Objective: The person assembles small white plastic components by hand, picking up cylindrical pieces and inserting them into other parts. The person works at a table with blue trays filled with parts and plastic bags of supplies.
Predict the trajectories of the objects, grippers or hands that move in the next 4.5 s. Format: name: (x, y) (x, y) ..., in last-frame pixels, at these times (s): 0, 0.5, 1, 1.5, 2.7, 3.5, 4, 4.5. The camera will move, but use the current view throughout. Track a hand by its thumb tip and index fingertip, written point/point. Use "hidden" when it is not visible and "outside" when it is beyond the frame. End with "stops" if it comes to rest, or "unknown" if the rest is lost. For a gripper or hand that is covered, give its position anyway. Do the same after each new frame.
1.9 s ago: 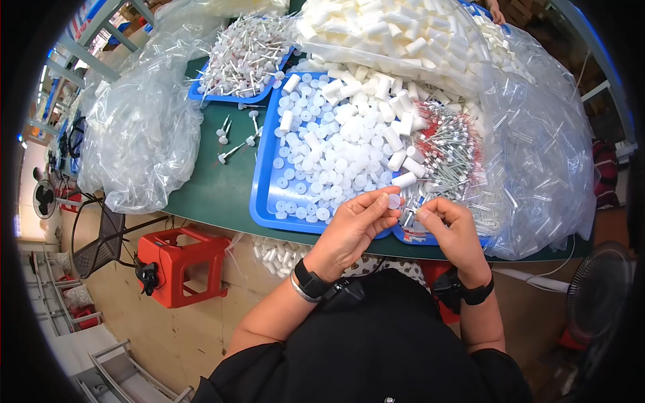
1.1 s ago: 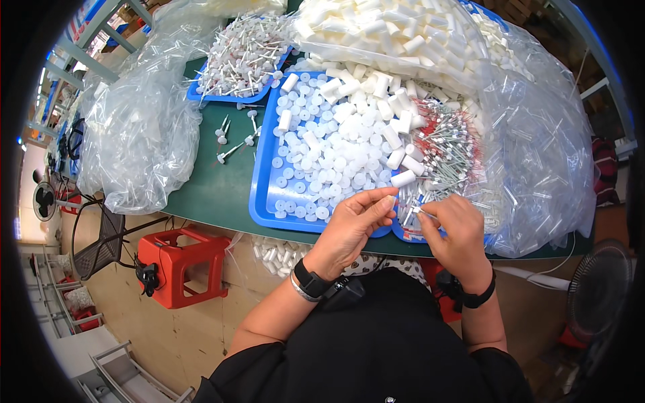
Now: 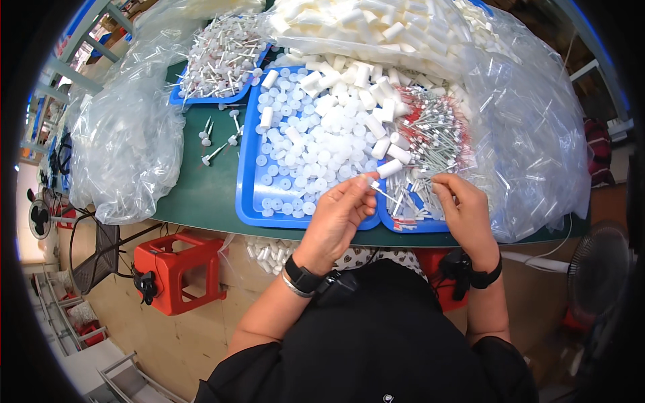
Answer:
translucent white plastic cap: (370, 182) (374, 187) (385, 188) (394, 196) hidden hidden hidden hidden
thin white-headed pin with wires: (384, 193) (386, 195) (397, 194) (402, 200) hidden hidden hidden hidden
thin white-headed pin with wires: hidden hidden hidden hidden (451, 173) (429, 189) (425, 190) (406, 214)
left hand: (360, 179)/(376, 178) (367, 182)/(380, 179) (378, 186)/(389, 179) (388, 198)/(396, 185) (337, 193)/(335, 177) (362, 197)/(364, 193) (365, 192)/(381, 190) (360, 196)/(368, 189)
right hand: (439, 186)/(438, 182) (428, 207)/(429, 206) (425, 208)/(426, 203) (414, 202)/(411, 207) (460, 169)/(453, 166) (440, 184)/(433, 180) (433, 187)/(426, 182) (410, 219)/(413, 209)

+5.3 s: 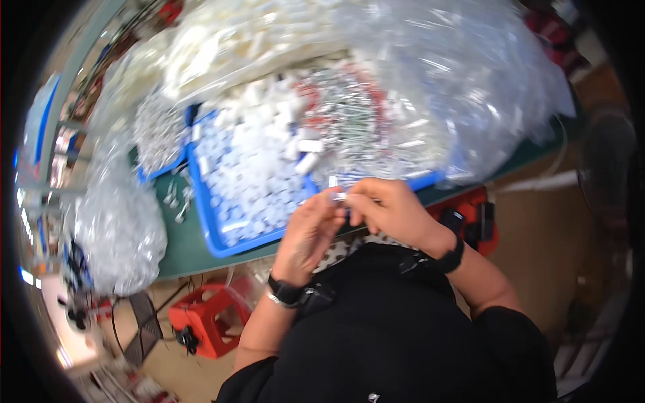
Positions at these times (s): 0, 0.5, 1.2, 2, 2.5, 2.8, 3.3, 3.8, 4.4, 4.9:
translucent white plastic cap: (335, 197) (332, 194) (308, 190) (305, 187) (264, 187) (175, 204) hidden hidden hidden hidden
thin white-headed pin with wires: (343, 197) (337, 195) (322, 192) (320, 187) (280, 190) hidden hidden hidden hidden hidden
small clear plastic tube: hidden hidden (351, 179) (338, 186) (288, 190) hidden hidden hidden hidden hidden
thin white-headed pin with wires: hidden hidden hidden hidden hidden hidden hidden (359, 125) (349, 151) (350, 163)
left hand: (324, 199)/(337, 190) (314, 192)/(329, 185) (296, 189)/(311, 180) (294, 189)/(306, 179) (258, 194)/(265, 179) (165, 207)/(165, 202) (271, 199)/(263, 186) (264, 202)/(259, 190) (307, 185)/(325, 178) (303, 183)/(317, 177)
right hand: (351, 199)/(354, 211) (349, 195)/(352, 193) (360, 180)/(361, 175) (351, 189)/(353, 183) (329, 187)/(329, 188) (353, 148)/(351, 147) (351, 144)/(351, 141) (363, 121)/(362, 121) (358, 130)/(353, 127) (357, 136)/(355, 135)

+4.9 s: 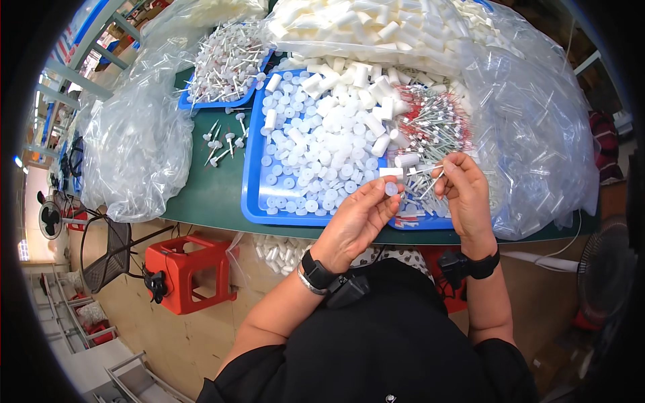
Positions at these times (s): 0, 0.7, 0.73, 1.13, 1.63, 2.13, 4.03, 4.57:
translucent white plastic cap: (391, 188) (390, 188) (390, 188) (389, 187) (391, 191) (393, 188) (368, 180) (368, 180)
thin white-headed pin with wires: (432, 182) (430, 185) (430, 185) (425, 182) (425, 185) (404, 191) (385, 188) (384, 186)
left hand: (380, 181)/(393, 181) (379, 181)/(389, 181) (379, 181)/(389, 180) (377, 180)/(389, 178) (381, 185)/(391, 182) (384, 185)/(393, 178) (359, 177)/(369, 176) (360, 178)/(370, 175)
right hand: (450, 162)/(446, 160) (448, 166)/(445, 166) (448, 167)/(444, 167) (442, 176)/(443, 173) (427, 186)/(435, 181) (413, 199)/(414, 189) (424, 197)/(426, 176) (417, 212)/(416, 211)

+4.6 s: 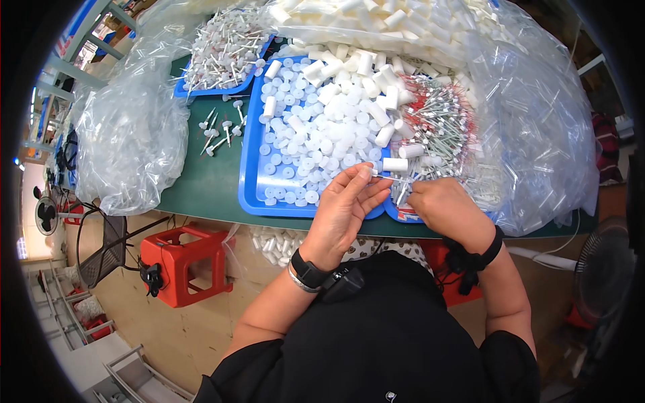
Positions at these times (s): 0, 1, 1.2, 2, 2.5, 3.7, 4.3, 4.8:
translucent white plastic cap: (371, 171) (392, 181) (386, 181) hidden hidden hidden hidden hidden
thin white-headed pin with wires: (388, 177) (401, 186) (394, 186) hidden hidden hidden hidden hidden
left hand: (363, 169)/(373, 167) (387, 185)/(395, 174) (379, 184)/(388, 175) (217, 126)/(223, 122) (361, 178)/(365, 165) (375, 177)/(392, 172) (382, 182)/(392, 176) (381, 185)/(391, 179)
right hand: (420, 205)/(419, 204) (412, 189)/(408, 197) (404, 193)/(403, 186) (422, 184)/(430, 177) (419, 186)/(422, 183) (422, 196)/(425, 192) (424, 195)/(428, 193) (418, 200)/(423, 201)

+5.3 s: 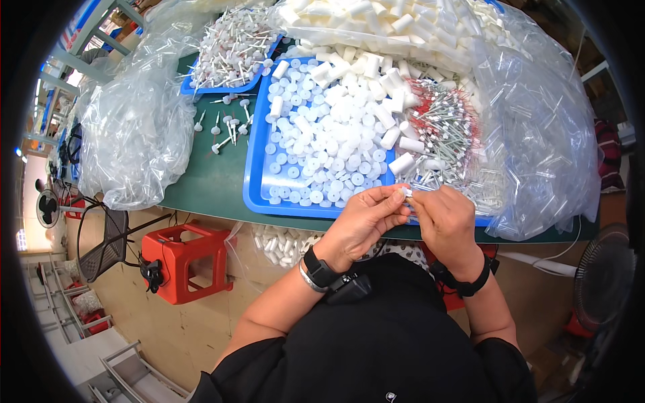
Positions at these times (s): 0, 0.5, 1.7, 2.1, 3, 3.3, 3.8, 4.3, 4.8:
translucent white plastic cap: (403, 191) (375, 175) (381, 176) (379, 176) (400, 189) (342, 154) hidden hidden hidden
thin white-headed pin with wires: (410, 194) (394, 184) (400, 182) (397, 181) (409, 191) hidden hidden hidden hidden
small clear plastic tube: hidden hidden (431, 190) (426, 187) (413, 192) hidden hidden hidden hidden
thin white-headed pin with wires: hidden hidden hidden hidden hidden hidden hidden (463, 160) (446, 180)
left hand: (396, 192)/(408, 189) (367, 170)/(379, 172) (374, 175)/(383, 169) (371, 174)/(381, 170) (395, 193)/(405, 183) (336, 160)/(344, 152) (354, 171)/(353, 151) (352, 169)/(353, 158) (390, 181)/(404, 179)
right hand: (416, 201)/(419, 198) (430, 204)/(431, 201) (432, 193)/(434, 189) (430, 192)/(433, 186) (419, 183)/(408, 197) (419, 184)/(418, 179) (445, 169)/(449, 171) (456, 166)/(455, 170) (446, 183)/(440, 178)

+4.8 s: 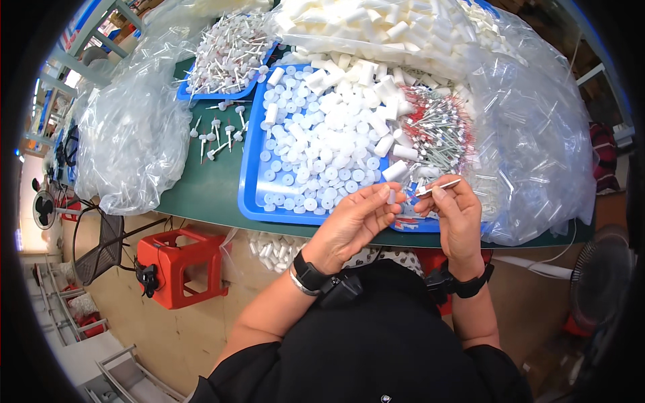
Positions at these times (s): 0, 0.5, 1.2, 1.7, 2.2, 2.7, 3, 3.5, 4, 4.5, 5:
translucent white plastic cap: (391, 196) (392, 196) (392, 195) (396, 195) (400, 197) (366, 183) (373, 185) (371, 186) (378, 187) (387, 191) (353, 172)
thin white-headed pin with wires: (438, 187) (436, 189) (437, 195) (415, 203) (406, 202) (383, 190) (389, 192) (387, 193) (393, 193) (399, 196) (368, 179)
small clear plastic tube: hidden hidden hidden hidden hidden hidden hidden (416, 201) (413, 200) (405, 199) (374, 182)
left hand: (384, 188)/(397, 186) (380, 187)/(398, 186) (383, 189)/(396, 186) (388, 192)/(398, 188) (390, 193)/(402, 191) (361, 179)/(372, 175) (368, 183)/(377, 176) (367, 183)/(376, 178) (371, 184)/(381, 179) (381, 190)/(389, 182) (347, 175)/(352, 163)
right hand: (439, 190)/(433, 185) (434, 189)/(430, 185) (430, 198)/(431, 193) (415, 208)/(416, 202) (410, 208)/(407, 202) (431, 209)/(431, 210) (427, 214)/(429, 212) (428, 206)/(429, 206) (421, 206)/(422, 201) (414, 201)/(415, 199) (407, 197)/(399, 199)

